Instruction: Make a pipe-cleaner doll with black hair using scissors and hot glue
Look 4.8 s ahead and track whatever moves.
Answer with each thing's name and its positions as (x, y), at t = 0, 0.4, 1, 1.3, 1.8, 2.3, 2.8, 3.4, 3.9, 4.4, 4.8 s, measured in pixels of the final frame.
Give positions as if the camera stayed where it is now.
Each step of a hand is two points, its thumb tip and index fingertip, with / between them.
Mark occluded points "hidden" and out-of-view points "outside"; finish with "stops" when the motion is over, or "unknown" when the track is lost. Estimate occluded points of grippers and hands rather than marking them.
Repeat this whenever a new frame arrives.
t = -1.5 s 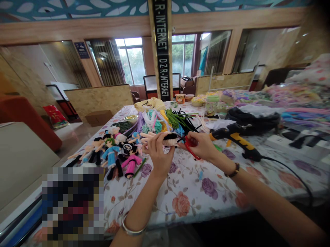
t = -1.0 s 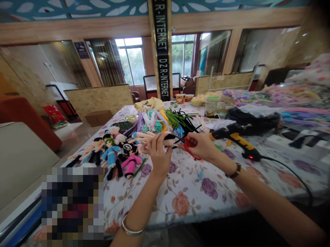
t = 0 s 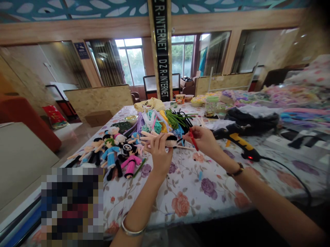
left hand: (169, 144)/(170, 135) (172, 147)/(178, 138) (170, 146)/(175, 137) (171, 147)/(177, 138) (172, 148)/(179, 139) (172, 148)/(179, 139) (171, 148)/(178, 139) (173, 147)/(179, 140) (174, 147)/(180, 138) (173, 145)/(178, 137) (171, 143)/(172, 136)

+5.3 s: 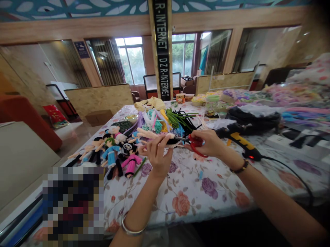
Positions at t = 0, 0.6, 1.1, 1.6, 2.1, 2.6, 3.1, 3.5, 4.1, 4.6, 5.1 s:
left hand: (171, 142)/(169, 136) (171, 143)/(170, 137) (172, 143)/(171, 136) (172, 143)/(171, 137) (172, 143)/(171, 136) (173, 144)/(171, 136) (171, 143)/(170, 136) (170, 142)/(169, 136) (170, 142)/(169, 135) (168, 143)/(168, 134) (172, 146)/(177, 136)
right hand: (185, 147)/(194, 143) (185, 148)/(195, 145) (185, 150)/(195, 145) (184, 151)/(196, 146) (184, 151)/(197, 147) (183, 150)/(196, 146) (182, 149)/(195, 146) (182, 149)/(195, 146) (181, 148)/(194, 146) (182, 141)/(195, 142) (181, 139)/(188, 136)

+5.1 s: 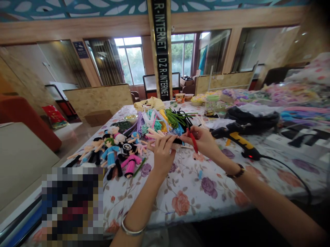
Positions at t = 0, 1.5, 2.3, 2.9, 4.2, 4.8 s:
pipe-cleaner doll with black hair: (172, 139) (171, 140) (159, 141) (156, 141) (163, 139) (164, 138)
red-handled scissors: (192, 138) (192, 138) (186, 145) (182, 147) (191, 147) (192, 147)
left hand: (171, 146)/(177, 136) (172, 144)/(174, 136) (165, 141)/(164, 137) (163, 141)/(162, 138) (165, 141)/(167, 134) (166, 142)/(167, 134)
right hand: (180, 139)/(187, 136) (183, 139)/(189, 138) (182, 147)/(191, 147) (179, 150)/(188, 151) (179, 149)/(195, 159) (181, 148)/(196, 159)

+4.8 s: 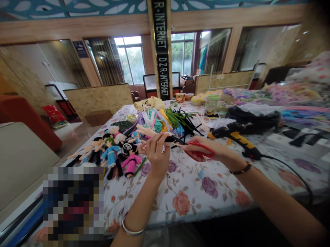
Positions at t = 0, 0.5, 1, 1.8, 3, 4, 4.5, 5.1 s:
pipe-cleaner doll with black hair: (164, 138) (166, 138) (173, 140) (179, 144) (173, 142) stops
red-handled scissors: (192, 147) (194, 140) (192, 139) (196, 137) (188, 142) stops
left hand: (167, 142)/(168, 134) (167, 141)/(168, 134) (174, 145)/(179, 138) (178, 152)/(180, 137) (178, 148)/(172, 135) (176, 147)/(169, 137) stops
right hand: (181, 148)/(197, 158) (183, 137)/(192, 146) (180, 141)/(188, 138) (183, 140)/(190, 136) (184, 144)/(191, 143) (183, 145)/(192, 144) stops

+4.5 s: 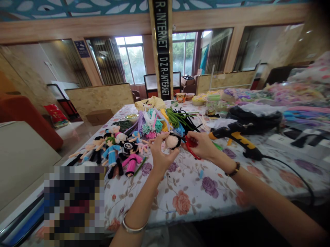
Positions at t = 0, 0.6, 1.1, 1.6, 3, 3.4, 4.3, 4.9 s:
left hand: (177, 147)/(170, 137) (177, 148)/(171, 137) (176, 147)/(170, 136) (176, 148)/(171, 137) (175, 146)/(169, 135) (175, 147)/(170, 135) (170, 147)/(171, 133) (169, 149)/(172, 134)

